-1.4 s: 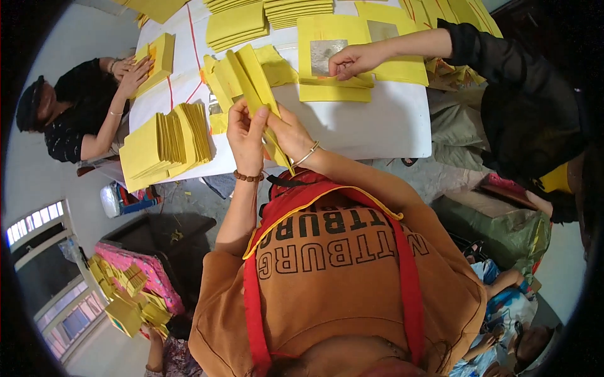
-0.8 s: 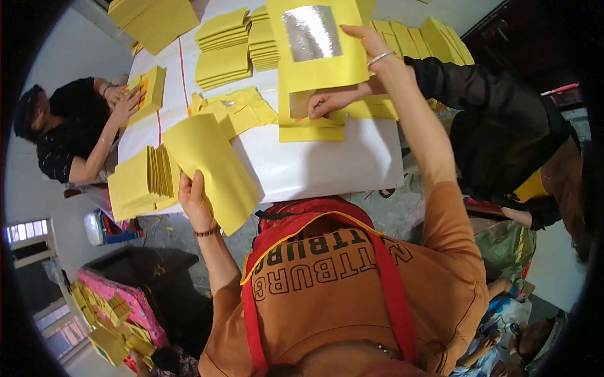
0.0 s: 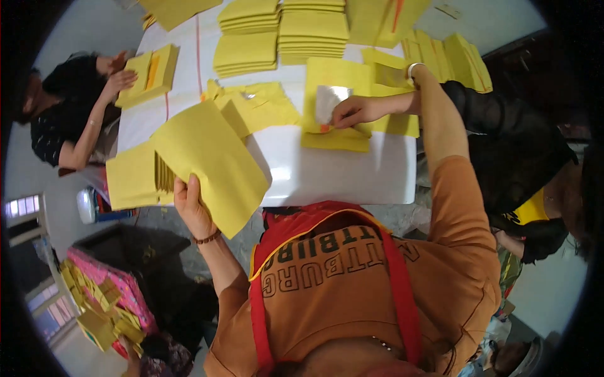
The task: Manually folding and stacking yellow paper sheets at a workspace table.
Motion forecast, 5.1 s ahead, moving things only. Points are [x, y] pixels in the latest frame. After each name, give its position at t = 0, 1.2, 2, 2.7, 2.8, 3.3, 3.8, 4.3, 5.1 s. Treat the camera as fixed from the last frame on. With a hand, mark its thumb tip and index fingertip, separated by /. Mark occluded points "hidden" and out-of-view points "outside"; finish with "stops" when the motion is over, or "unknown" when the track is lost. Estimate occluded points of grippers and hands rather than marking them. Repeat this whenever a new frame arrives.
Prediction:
plain yellow paper sheet: [211, 166] [224, 179] [346, 184] [359, 194] [359, 194] [352, 192] [345, 194] [342, 197] [338, 199]
left hand: [191, 179]/[190, 168] [206, 190]/[203, 172] [343, 187]/[348, 178] [363, 186]/[365, 180] [363, 185]/[365, 181] [352, 179]/[355, 182] [344, 182]/[347, 186] [342, 187]/[347, 186] [344, 200]/[352, 179]
right hand: [372, 84]/[370, 90] [370, 61]/[367, 67] [356, 209]/[368, 196] [375, 195]/[368, 183] [375, 195]/[368, 183] [367, 193]/[363, 183] [357, 192]/[353, 183] [356, 194]/[349, 185] [352, 200]/[349, 189]

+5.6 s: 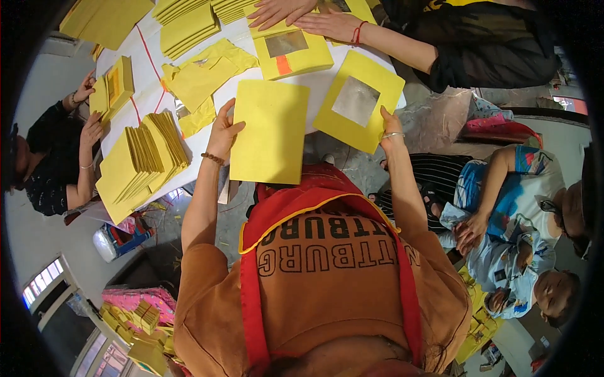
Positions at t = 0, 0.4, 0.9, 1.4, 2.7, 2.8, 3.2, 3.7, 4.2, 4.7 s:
plain yellow paper sheet: [269, 131] [255, 123] [246, 119] [243, 119] [238, 117] stops
yellow sheet with silver foil square: [358, 101] [366, 90] [354, 83] [348, 81] stops
torn yellow sheet with foil: [195, 81] [195, 81] [195, 81] [195, 81] [201, 73] [200, 72] [184, 52] [287, 83] [321, 87] [327, 82]
left hand: [243, 124]/[235, 99] [227, 117]/[223, 92] [230, 110]/[233, 99] [228, 107]/[231, 97] [192, 68]/[195, 64] [188, 67]/[190, 61] [166, 50]/[163, 52] [269, 72]/[269, 72] [300, 86]/[302, 80] [293, 68]/[303, 70]
right hand: [382, 106]/[378, 102] [384, 98]/[383, 94] [370, 97]/[374, 98] [268, 129]/[262, 114] [264, 134]/[260, 121] [263, 135]/[259, 121] [266, 134]/[263, 121] [289, 86]/[297, 71] [328, 88]/[332, 78] [348, 78]/[343, 74]

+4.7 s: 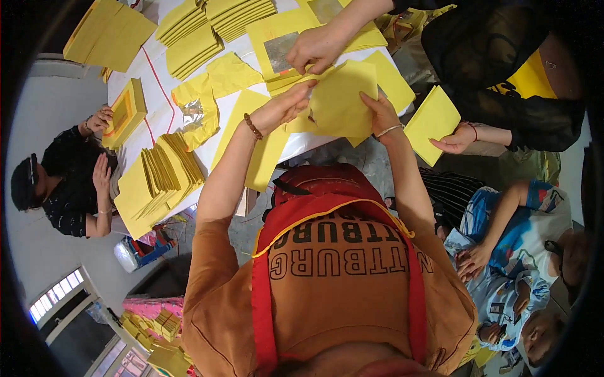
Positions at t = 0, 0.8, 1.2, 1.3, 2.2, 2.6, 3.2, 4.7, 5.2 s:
torn yellow sheet with foil: [340, 100] [346, 117] [328, 116] [338, 109] [367, 118] [366, 112] [381, 98] [375, 89] [378, 90]
left hand: [303, 88]/[314, 87] [326, 134]/[332, 117] [302, 136]/[303, 118] [316, 133]/[318, 116] [347, 114]/[338, 81] [350, 93]/[353, 74] [363, 75]/[361, 66] [336, 89]/[329, 78] [338, 98]/[340, 92]
right hand: [362, 94]/[357, 88] [375, 117]/[375, 104] [381, 130]/[364, 130] [386, 128]/[362, 130] [385, 132]/[383, 123] [387, 121]/[386, 115] [399, 109]/[414, 98] [395, 100]/[398, 91] [395, 101]/[398, 93]

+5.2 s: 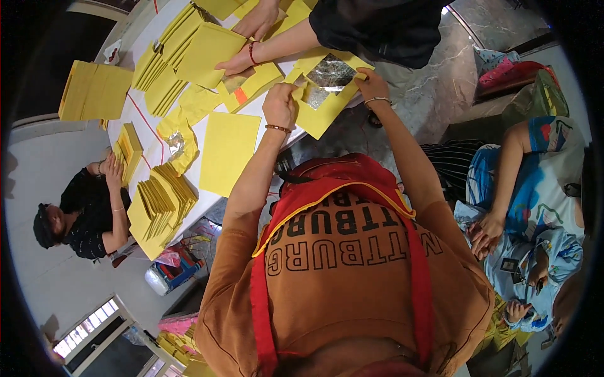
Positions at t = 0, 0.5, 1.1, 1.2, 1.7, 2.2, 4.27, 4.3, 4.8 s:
torn yellow sheet with foil: [331, 74] [329, 77] [330, 80] [330, 82] [328, 86] [330, 83] [293, 92] stops
crumpled yellow foil sheet: [199, 102] [199, 102] [199, 102] [199, 102] [199, 102] [199, 102] [201, 98] [201, 96] [167, 123]
left hand: [291, 95]/[290, 88] [295, 106]/[296, 94] [291, 94]/[292, 87] [293, 95]/[293, 87] [301, 96]/[295, 90] [317, 103]/[311, 83] [208, 112]/[204, 93] [207, 111]/[203, 93] [168, 131]/[166, 123]
right hand: [356, 80]/[358, 71] [354, 80]/[358, 70] [353, 80]/[359, 69] [354, 80]/[361, 70] [350, 79]/[361, 65] [354, 83]/[359, 75] [330, 92]/[324, 72] stops

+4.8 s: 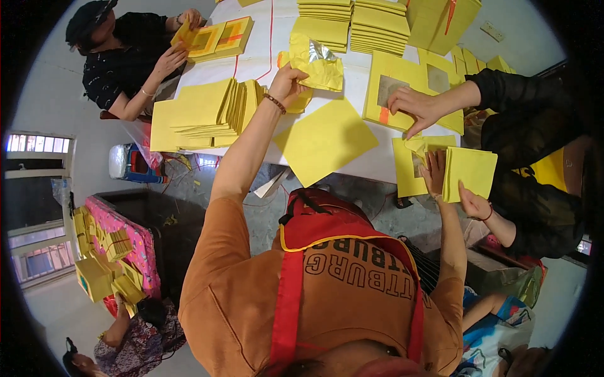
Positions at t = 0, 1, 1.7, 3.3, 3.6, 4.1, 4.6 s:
crumpled yellow foil sheet: [315, 64] [357, 130] [350, 73] [322, 74] [326, 74] [315, 78] [315, 78]
crumpled yellow foil sheet: [296, 94] [296, 94] [281, 46] [306, 66] [306, 75] [286, 88] [286, 88]
left hand: [305, 70]/[309, 61] [320, 110]/[322, 105] [263, 62]/[266, 58] [294, 95]/[303, 83] [303, 104]/[309, 88] [303, 147]/[306, 130] [254, 186]/[253, 175]
right hand: [425, 168]/[432, 152] [388, 160]/[385, 150] [355, 79]/[342, 78] [323, 82]/[349, 68] [321, 94]/[322, 72] [312, 108]/[310, 90] [251, 177]/[246, 171]

